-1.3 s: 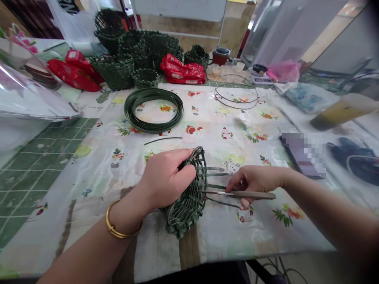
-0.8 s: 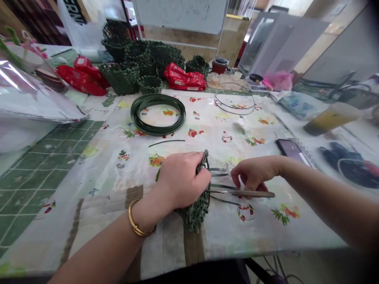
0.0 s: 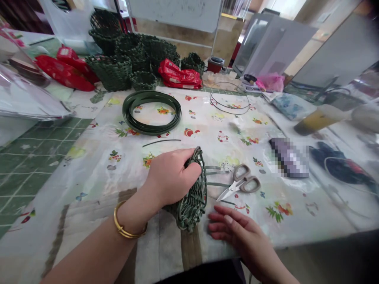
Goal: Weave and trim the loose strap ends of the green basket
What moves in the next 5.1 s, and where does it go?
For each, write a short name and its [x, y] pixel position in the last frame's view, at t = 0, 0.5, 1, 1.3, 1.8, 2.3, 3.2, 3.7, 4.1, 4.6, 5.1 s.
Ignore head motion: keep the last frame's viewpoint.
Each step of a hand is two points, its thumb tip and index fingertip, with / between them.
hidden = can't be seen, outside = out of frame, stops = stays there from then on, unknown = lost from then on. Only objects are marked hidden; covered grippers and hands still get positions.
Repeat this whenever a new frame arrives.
green woven basket with loose strap ends: [188, 192] [186, 193] [184, 191] [184, 192] [184, 190] [181, 189] [184, 186] [193, 193] [194, 187] [197, 192] [195, 193]
scissors with gray-brown handles: [240, 184] [243, 187] [283, 200] [247, 209] [243, 203] [234, 198] [236, 197] [241, 194] [242, 182] stops
left hand: [193, 161]/[197, 168] [191, 162]/[195, 169] [190, 161]/[202, 157] [189, 161]/[201, 161] [188, 159]/[196, 165] [186, 158]/[193, 164] [188, 155]/[194, 163] [199, 163]/[202, 169] [202, 157]/[204, 163] [205, 164]/[213, 161] [206, 162]/[213, 161]
right hand: [223, 223]/[211, 212] [254, 185]/[242, 180] [281, 209]/[273, 200] [264, 219]/[249, 205] [261, 218]/[251, 202] [249, 203]/[240, 192] [234, 208]/[220, 199] [235, 206]/[219, 196] [238, 200]/[222, 192] [243, 202]/[240, 188] [242, 199]/[239, 190]

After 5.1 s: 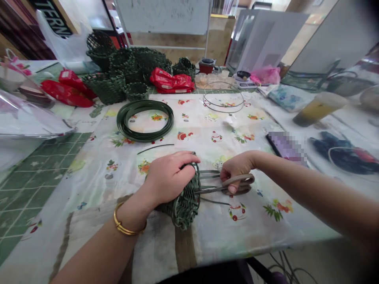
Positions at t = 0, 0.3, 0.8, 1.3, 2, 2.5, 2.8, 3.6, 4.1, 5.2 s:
green woven basket with loose strap ends: [183, 196] [184, 196] [183, 195] [182, 195] [183, 197] [181, 196] [181, 196] [178, 190] [174, 186] [168, 189]
scissors with gray-brown handles: [229, 185] [231, 186] [230, 186] [230, 185] [232, 192] [228, 190] [225, 194] [224, 194] [216, 191] [206, 184]
left hand: [192, 164]/[201, 162] [196, 168]/[204, 164] [194, 166]/[203, 163] [193, 166]/[202, 163] [193, 167]/[203, 163] [192, 166]/[202, 163] [193, 167]/[203, 164] [182, 161]/[190, 149] [177, 157]/[187, 152] [167, 160]/[179, 155]
right hand: [233, 198]/[234, 189] [233, 200]/[238, 188] [239, 201]/[234, 187] [238, 196]/[235, 181] [239, 203]/[237, 188] [226, 179]/[232, 183] [232, 194]/[235, 195] [240, 197]/[236, 201] [234, 194]/[227, 197] [209, 185]/[216, 187]

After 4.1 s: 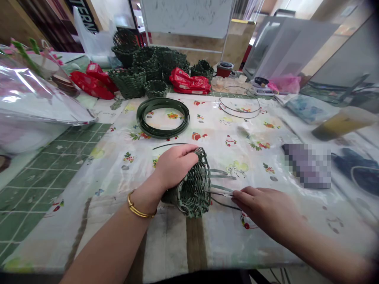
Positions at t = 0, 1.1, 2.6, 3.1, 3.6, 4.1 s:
scissors with gray-brown handles: [231, 196] [222, 186] [226, 179] stops
left hand: [197, 156]/[205, 153] [187, 158]/[197, 154] [189, 157]/[199, 152] [189, 156]/[197, 152] [190, 157]/[199, 157] [192, 158]/[200, 157]
right hand: [247, 201]/[240, 203] [223, 188]/[229, 191] [220, 204]/[214, 193] [220, 196]/[209, 190] [222, 199]/[210, 193] [214, 202]/[206, 196]

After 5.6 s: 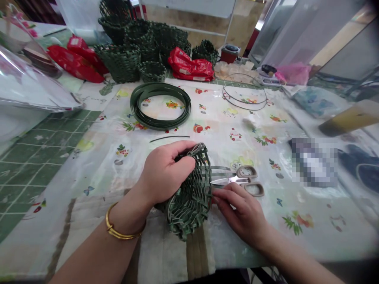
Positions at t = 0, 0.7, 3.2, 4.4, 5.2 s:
scissors with gray-brown handles: [240, 181] [240, 181] [235, 195] [239, 188] [240, 183]
left hand: [191, 158]/[205, 148] [189, 159]/[198, 164] unknown
right hand: [218, 198]/[211, 195] [216, 196]/[210, 197] [246, 202]/[234, 193] [246, 209]/[240, 203] [215, 199]/[210, 199]

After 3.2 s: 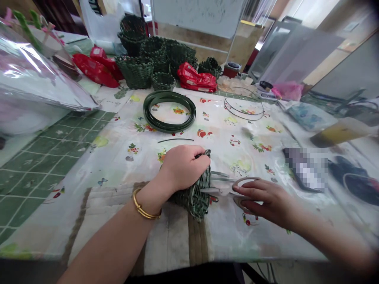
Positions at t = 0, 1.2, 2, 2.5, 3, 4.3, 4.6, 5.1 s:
green woven basket with loose strap ends: hidden [198, 187] [194, 187] [193, 187] [193, 188] [193, 192] [191, 186] [187, 187]
scissors with gray-brown handles: [234, 192] [237, 185] [238, 181] [238, 178] [243, 175] [242, 193] [236, 188] [227, 196]
right hand: [243, 199]/[233, 190] [244, 204]/[238, 198] [216, 195]/[212, 195] [212, 192]/[210, 195] [216, 196]/[214, 196] [260, 200]/[251, 192] [250, 192]/[246, 185] [239, 200]/[239, 193]

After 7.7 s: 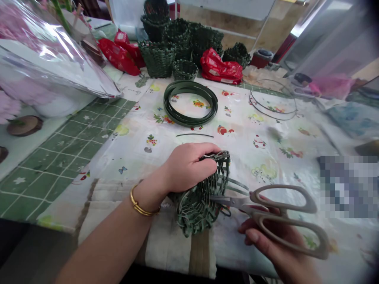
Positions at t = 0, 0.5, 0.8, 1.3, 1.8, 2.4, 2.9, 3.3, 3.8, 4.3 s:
green woven basket with loose strap ends: [201, 195] [195, 194] [193, 193] [194, 195] [194, 196] [194, 191] [195, 194] [197, 195] [198, 198] [196, 195]
scissors with gray-brown handles: [268, 211] [267, 213] [265, 210] [269, 212] [264, 207] [282, 203] [281, 196] stops
left hand: [213, 163]/[227, 159] [207, 162]/[223, 156] [206, 162]/[222, 156] [206, 164]/[222, 158] [208, 163]/[222, 161] [203, 160]/[218, 156] [206, 163]/[221, 157] [205, 161]/[220, 159] [214, 171]/[224, 170] [209, 165]/[221, 167]
right hand: [250, 224]/[248, 208] [229, 208]/[219, 228] [224, 212]/[225, 238] [221, 211]/[221, 232] [220, 207]/[217, 231] [268, 192]/[267, 188] [229, 210]/[218, 219] [224, 202]/[226, 236] [217, 198]/[223, 226] [218, 200]/[220, 224]

